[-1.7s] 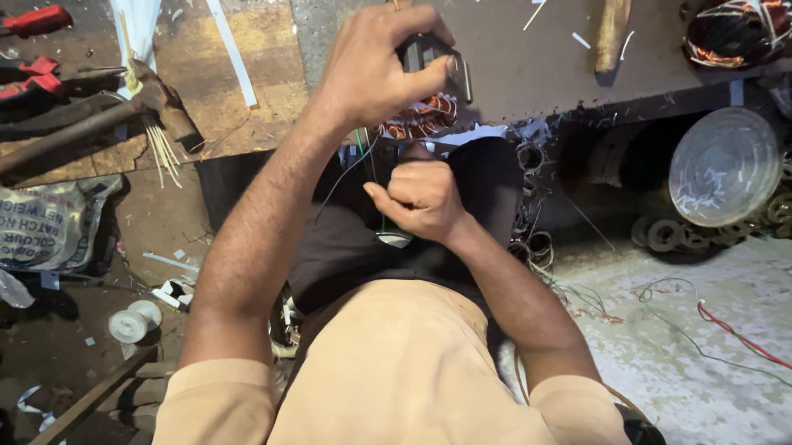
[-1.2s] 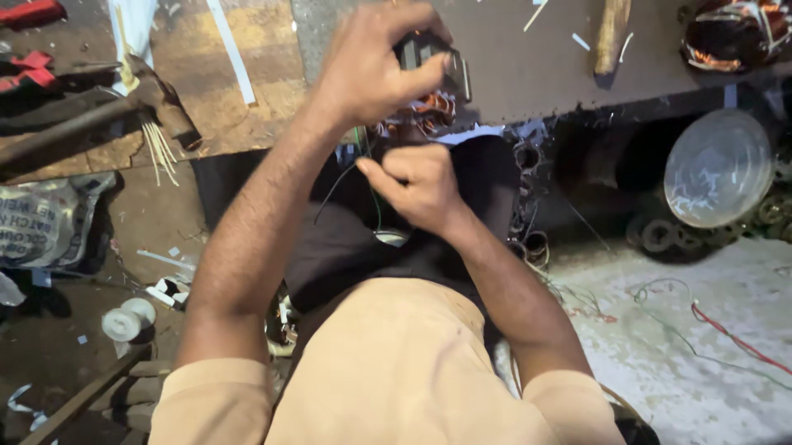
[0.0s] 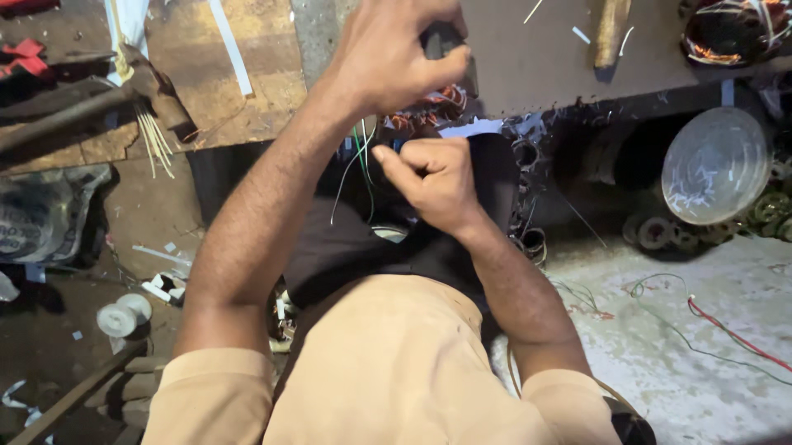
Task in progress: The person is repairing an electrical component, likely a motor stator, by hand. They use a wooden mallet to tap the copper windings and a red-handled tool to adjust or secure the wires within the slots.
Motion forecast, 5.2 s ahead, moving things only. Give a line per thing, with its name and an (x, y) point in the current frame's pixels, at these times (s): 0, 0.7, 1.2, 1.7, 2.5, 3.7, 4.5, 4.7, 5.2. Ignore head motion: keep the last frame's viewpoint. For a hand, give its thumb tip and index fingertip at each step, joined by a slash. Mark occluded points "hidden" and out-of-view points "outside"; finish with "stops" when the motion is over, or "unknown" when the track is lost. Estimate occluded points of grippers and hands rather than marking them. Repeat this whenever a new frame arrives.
grey-core stator with copper windings: (431, 87) (435, 93) (439, 92) (435, 89) (445, 99) (449, 108) (450, 113) (449, 105) (457, 106)
left hand: (461, 62)/(449, 38) (471, 79)/(461, 50) (472, 79)/(462, 50) (475, 72)/(463, 44) (499, 85)/(484, 58) (503, 100)/(482, 71) (503, 105)/(482, 74) (504, 100)/(483, 71) (520, 102)/(496, 48)
right hand: (379, 160)/(415, 184) (395, 203)/(437, 223) (394, 189)/(435, 210) (378, 157)/(416, 176) (416, 197)/(453, 218) (400, 189)/(436, 214) (408, 197)/(446, 218) (404, 163)/(435, 191) (395, 149)/(422, 172)

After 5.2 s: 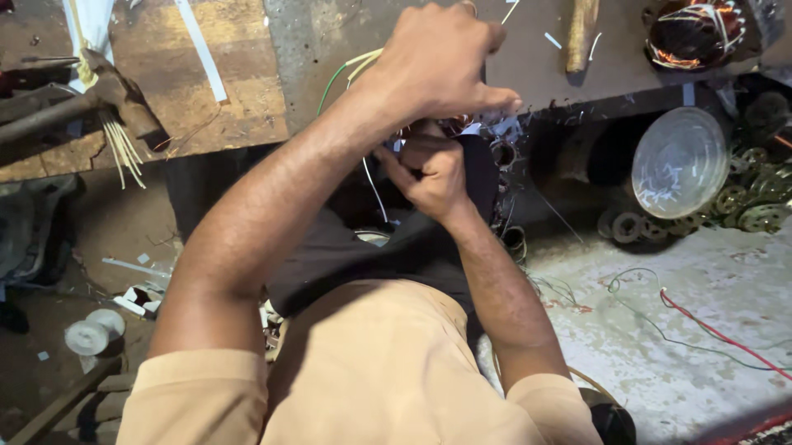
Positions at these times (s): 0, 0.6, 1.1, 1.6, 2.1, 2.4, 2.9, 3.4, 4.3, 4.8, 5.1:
grey-core stator with copper windings: (441, 109) (441, 90) (430, 77) (431, 82) (435, 78) (437, 84) (442, 85) stops
thin red-handled pick tool: hidden hidden (425, 139) (425, 152) (421, 153) (419, 153) (434, 153) (435, 156) (430, 155) stops
left hand: (501, 103)/(476, 51) (476, 68)/(463, 25) (459, 56)/(457, 25) (454, 61)/(456, 26) (449, 63)/(453, 26) (455, 62)/(456, 26) (467, 65)/(466, 31) (465, 60)/(464, 29) (468, 66)/(469, 32) stops
right hand: (382, 153)/(409, 174) (387, 157)/(412, 180) (398, 178)/(430, 202) (397, 192)/(432, 211) (365, 139)/(399, 166) (376, 186)/(414, 210) (397, 192)/(433, 215) (403, 199)/(442, 218) (391, 198)/(436, 215) (381, 200)/(424, 217) (385, 197)/(425, 218)

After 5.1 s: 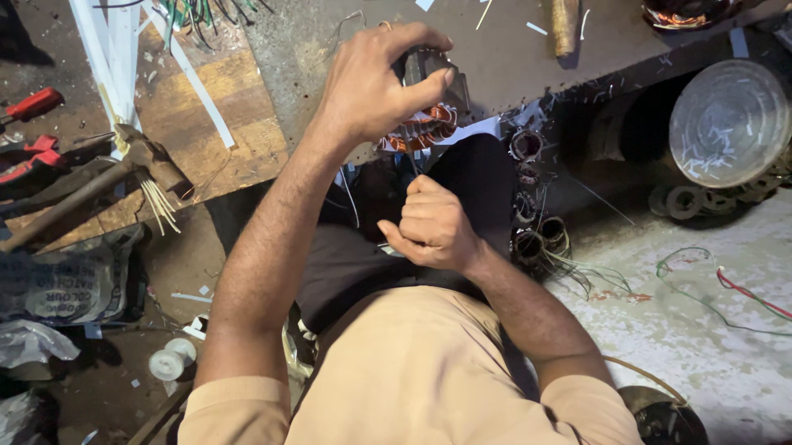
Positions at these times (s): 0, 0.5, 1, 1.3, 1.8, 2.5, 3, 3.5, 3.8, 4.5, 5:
left hand: (442, 81)/(439, 46) (447, 85)/(445, 49) (447, 84)/(446, 47) (449, 86)/(446, 50) (454, 87)/(447, 52) (460, 80)/(452, 45) (458, 84)/(451, 51) (465, 96)/(458, 56) (460, 100)/(455, 57) (451, 92)/(441, 61) (454, 94)/(441, 59)
right hand: (379, 222)/(422, 238) (379, 209)/(419, 228) (373, 170)/(405, 195) (379, 209)/(417, 230) (398, 213)/(437, 232) (373, 194)/(414, 214) (400, 214)/(442, 235) (374, 197)/(415, 212) (377, 176)/(414, 194) (369, 198)/(404, 212) (390, 215)/(427, 232)

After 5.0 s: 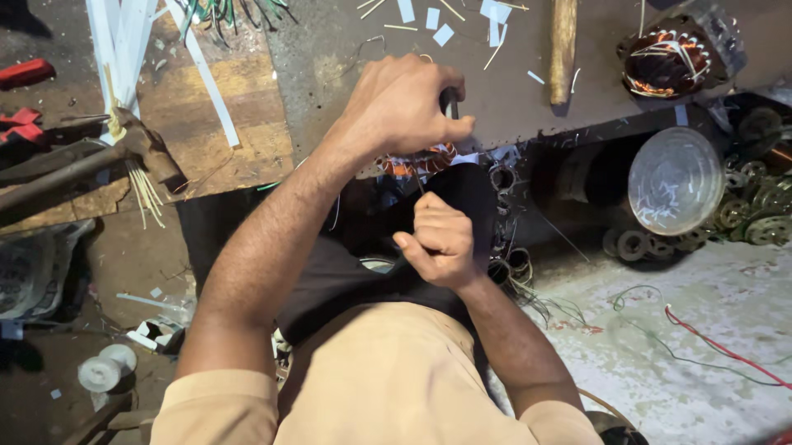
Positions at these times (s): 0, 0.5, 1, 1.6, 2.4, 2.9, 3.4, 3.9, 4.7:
grey-core stator with copper windings: (423, 138) (427, 141) (426, 143) (429, 141) (435, 144) (431, 145) (416, 110) (419, 103) (537, 202)
thin red-handled pick tool: (423, 193) (423, 196) (423, 203) (424, 212) hidden hidden (467, 232) hidden hidden
left hand: (463, 129)/(452, 96) (466, 135)/(454, 102) (464, 129)/(451, 96) (478, 125)/(452, 100) (484, 130)/(457, 104) (474, 128)/(455, 99) (437, 107)/(413, 53) (418, 109)/(396, 52) (519, 377)/(523, 373)
right hand: (395, 233)/(428, 252) (386, 242)/(424, 259) (379, 201)/(412, 221) (392, 254)/(426, 271) (393, 207)/(428, 225) (381, 227)/(420, 239) (436, 210)/(438, 209) (439, 207)/(427, 200) (596, 195)/(589, 203)

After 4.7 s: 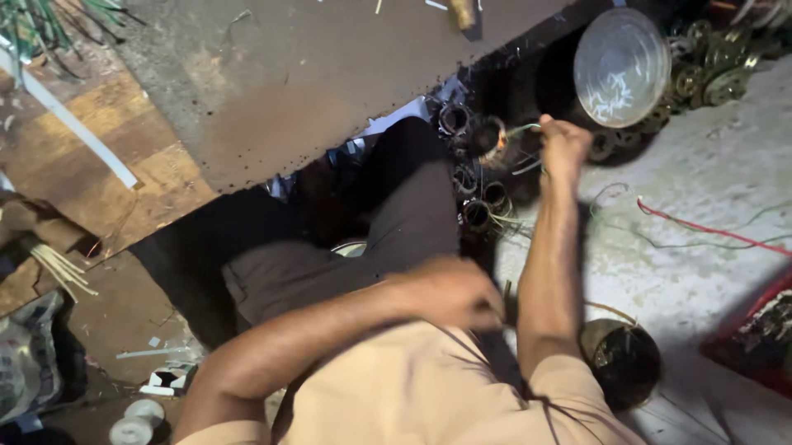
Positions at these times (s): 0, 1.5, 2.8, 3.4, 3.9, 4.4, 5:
brown-core stator with copper windings: hidden hidden hidden (265, 75) (243, 68) (252, 66) (253, 67)
wooden mallet stick: (462, 12) (462, 12) (462, 12) (462, 12) outside (389, 139) (335, 144)
left hand: (490, 323)/(495, 317) (491, 342)/(517, 322) (341, 49)/(341, 40) (211, 49)/(216, 28) (231, 4)/(225, 1) outside outside
right hand: (543, 116)/(539, 125) (493, 157)/(499, 158) unknown

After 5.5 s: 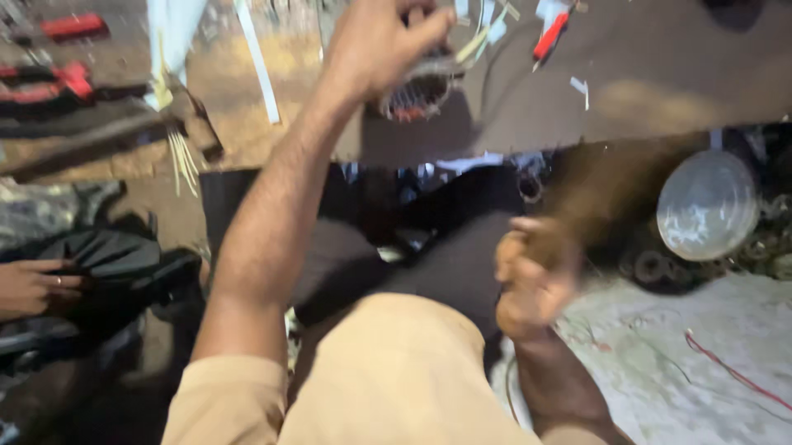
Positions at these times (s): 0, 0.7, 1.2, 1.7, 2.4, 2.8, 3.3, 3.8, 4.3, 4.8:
brown-core stator with copper windings: (415, 77) (413, 74) (400, 73) (411, 82) (417, 80) (416, 76) (420, 82) (396, 102) (391, 96) (415, 79)
wooden mallet stick: (594, 185) (563, 214) (530, 162) (584, 187) (514, 180) (612, 227) (461, 164) (542, 136) (477, 181) (481, 161)
left hand: (446, 20)/(433, 24) (437, 12)/(427, 15) (373, 44)/(395, 17) outside outside outside/(412, 2) outside/(422, 6) (314, 26)/(389, 40) outside/(393, 15) outside
right hand: (487, 235)/(487, 213) (485, 239)/(503, 211) (505, 221)/(508, 207) (531, 263)/(535, 237) (482, 248)/(482, 225) (477, 245)/(484, 215) (478, 211)/(493, 196) (520, 197)/(515, 189) (489, 229)/(490, 222) (493, 240)/(508, 231)

